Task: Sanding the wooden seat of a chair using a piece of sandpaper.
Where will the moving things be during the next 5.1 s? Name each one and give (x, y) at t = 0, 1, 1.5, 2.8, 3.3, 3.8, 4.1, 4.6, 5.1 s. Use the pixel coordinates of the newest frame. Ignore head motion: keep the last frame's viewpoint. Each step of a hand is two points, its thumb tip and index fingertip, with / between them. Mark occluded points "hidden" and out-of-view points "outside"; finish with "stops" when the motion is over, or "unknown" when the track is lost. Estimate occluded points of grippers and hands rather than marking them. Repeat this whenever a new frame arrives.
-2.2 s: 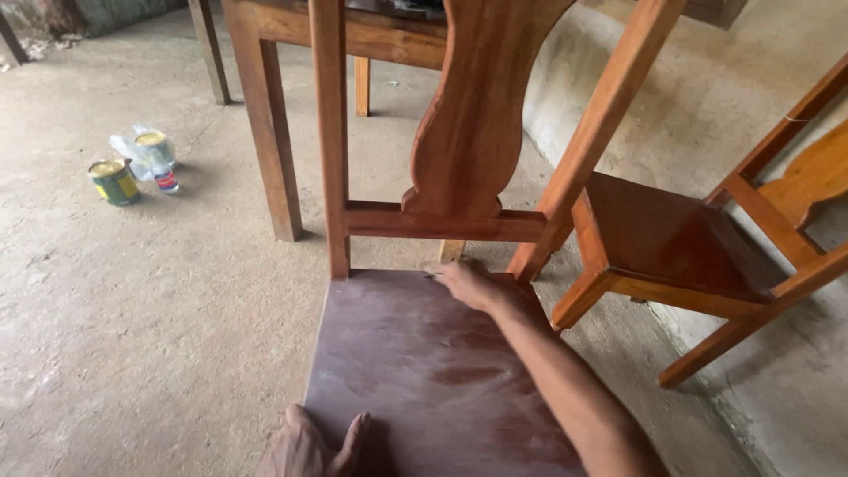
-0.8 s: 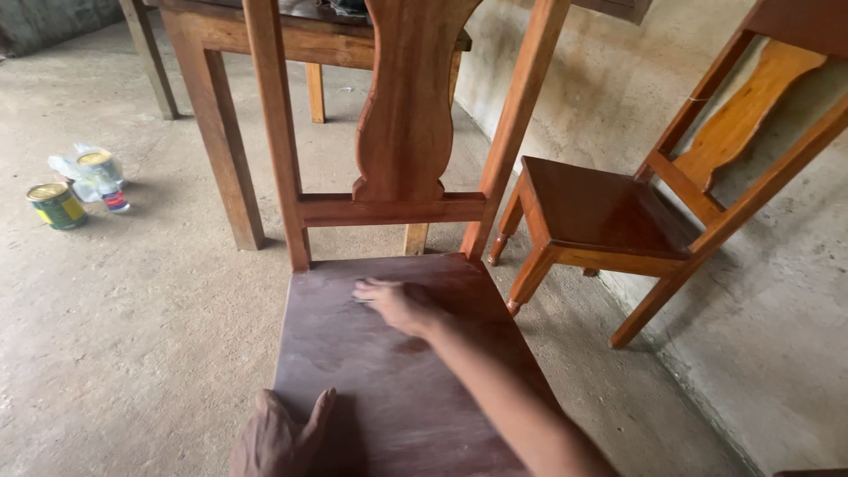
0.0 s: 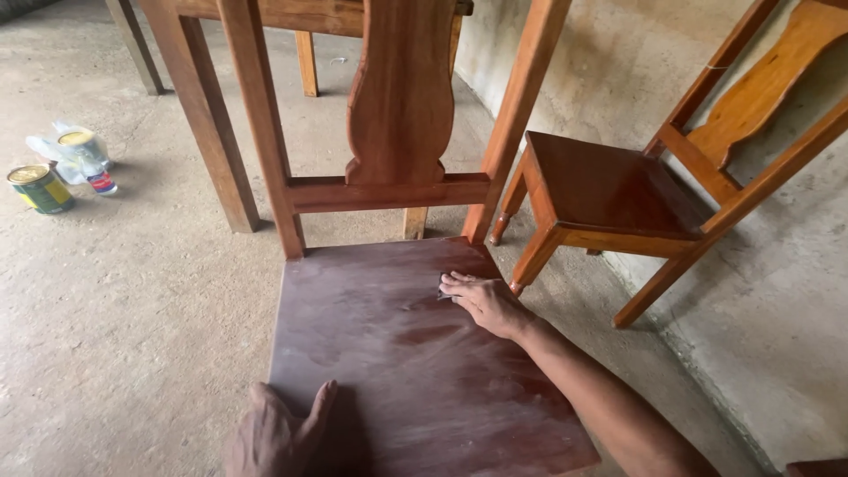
small dark piece of sandpaper: (449, 289) (401, 316) (342, 324) (462, 250) (430, 257) (447, 237) (447, 227) (451, 226) (449, 237)
left hand: (329, 381)/(274, 410) (329, 382)/(272, 409) (330, 384)/(272, 408) (335, 373)/(278, 394) (331, 376)/(279, 391) (309, 387)/(290, 385) (309, 385)/(284, 377) (317, 383)/(283, 378) (323, 398)/(313, 378)
right hand: (444, 300)/(433, 293) (397, 327)/(385, 323) (349, 331)/(337, 326) (455, 255)/(451, 261) (427, 245)/(419, 266) (450, 247)/(449, 241) (451, 242)/(450, 236) (453, 235)/(457, 236) (440, 237)/(447, 241)

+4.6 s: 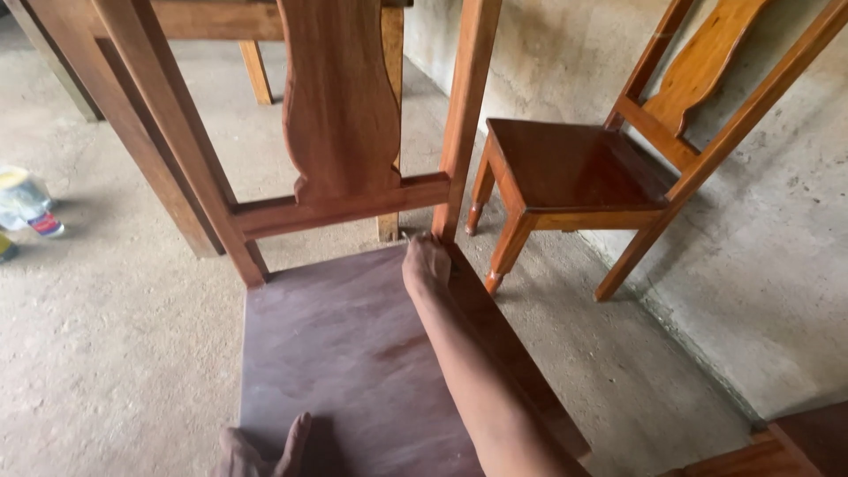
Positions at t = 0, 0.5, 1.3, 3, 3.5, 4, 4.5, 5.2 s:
small dark piece of sandpaper: (415, 238) (413, 252) (414, 244) (398, 267) (422, 263) (425, 255) (426, 266) (392, 289)
left hand: (292, 426)/(255, 427) (300, 441)/(287, 422) (273, 441)/(294, 418) unknown
right hand: (418, 248)/(422, 249) (403, 254)/(412, 256) (412, 251)/(418, 254) (377, 277)/(384, 265) (419, 263)/(432, 246) (418, 260)/(429, 252) (429, 276)/(424, 255) (395, 295)/(384, 300)

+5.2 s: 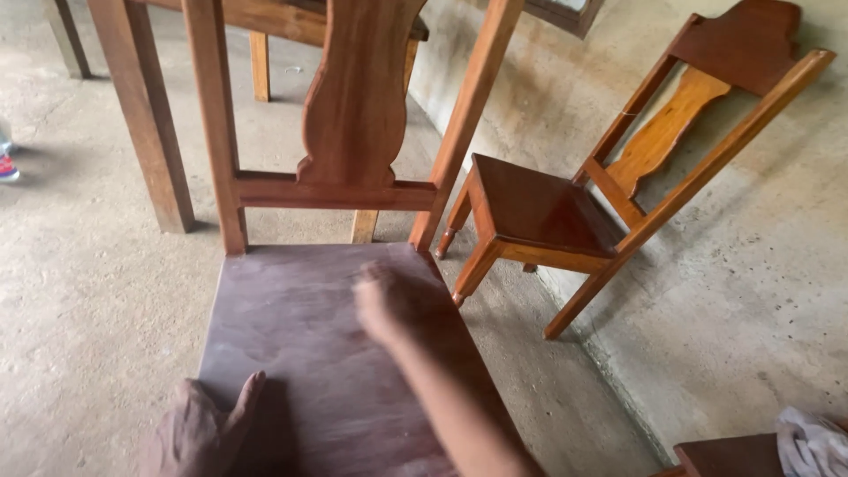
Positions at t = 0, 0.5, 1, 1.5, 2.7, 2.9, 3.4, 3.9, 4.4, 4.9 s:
small dark piece of sandpaper: (368, 280) (415, 256) (416, 264) (404, 268) (363, 312) (396, 307) (367, 316) (293, 321) (274, 294) (386, 390)
left hand: (258, 384)/(199, 416) (260, 385)/(199, 420) (257, 386)/(196, 421) (255, 387)/(206, 425) (257, 381)/(196, 414) (257, 381)/(195, 414) (255, 387)/(194, 419) (256, 388)/(194, 413) (255, 389)/(197, 420) (234, 382)/(208, 415)
right hand: (371, 285)/(360, 288) (420, 267)/(419, 262) (415, 262)/(419, 250) (408, 264)/(414, 257) (364, 319)/(349, 312) (401, 316)/(388, 306) (369, 323)/(354, 317) (299, 328)/(282, 317) (278, 298)/(273, 296) (391, 400)/(389, 369)

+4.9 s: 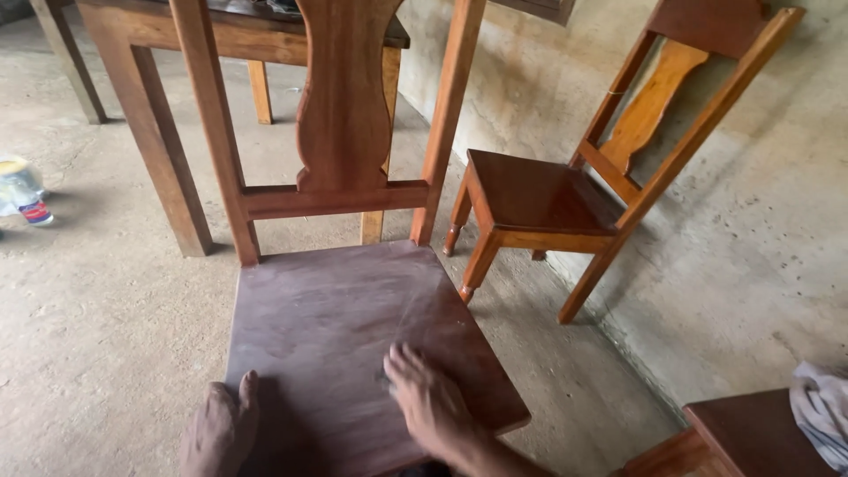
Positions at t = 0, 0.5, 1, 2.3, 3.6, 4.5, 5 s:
small dark piece of sandpaper: (391, 375) (347, 352) (405, 331) (326, 350) (261, 359) (398, 291) (320, 313)
left hand: (251, 374)/(230, 407) (257, 375)/(233, 404) (258, 384)/(228, 413) (252, 397)/(218, 424) (284, 396)/(220, 420) (293, 381)/(235, 411) (286, 383)/(228, 411)
right hand: (396, 383)/(393, 356) (347, 356)/(337, 343) (408, 336)/(393, 332) (331, 351)/(316, 346) (262, 361)/(252, 351) (396, 297)/(385, 293) (326, 309)/(319, 310)

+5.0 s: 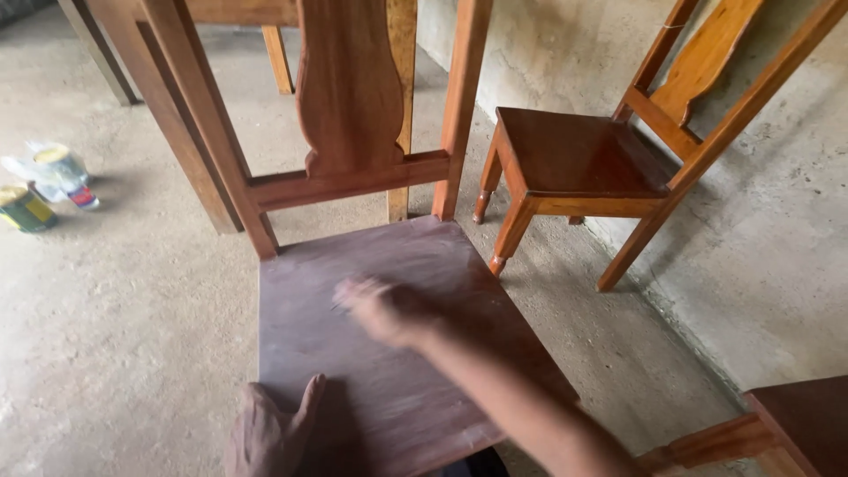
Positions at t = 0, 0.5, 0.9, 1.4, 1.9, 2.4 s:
small dark piece of sandpaper: (350, 299) (300, 329) (393, 277) (435, 263) (409, 268) (454, 328)
left hand: (319, 378)/(264, 405) (319, 379)/(262, 399) (323, 380)/(258, 402) (318, 374)/(255, 395) (300, 374)/(254, 398) (280, 372)/(274, 401)
right hand: (355, 296)/(348, 296) (307, 326)/(295, 308) (402, 285)/(395, 280) (436, 264)/(429, 259) (417, 277)/(408, 264) (462, 340)/(447, 329)

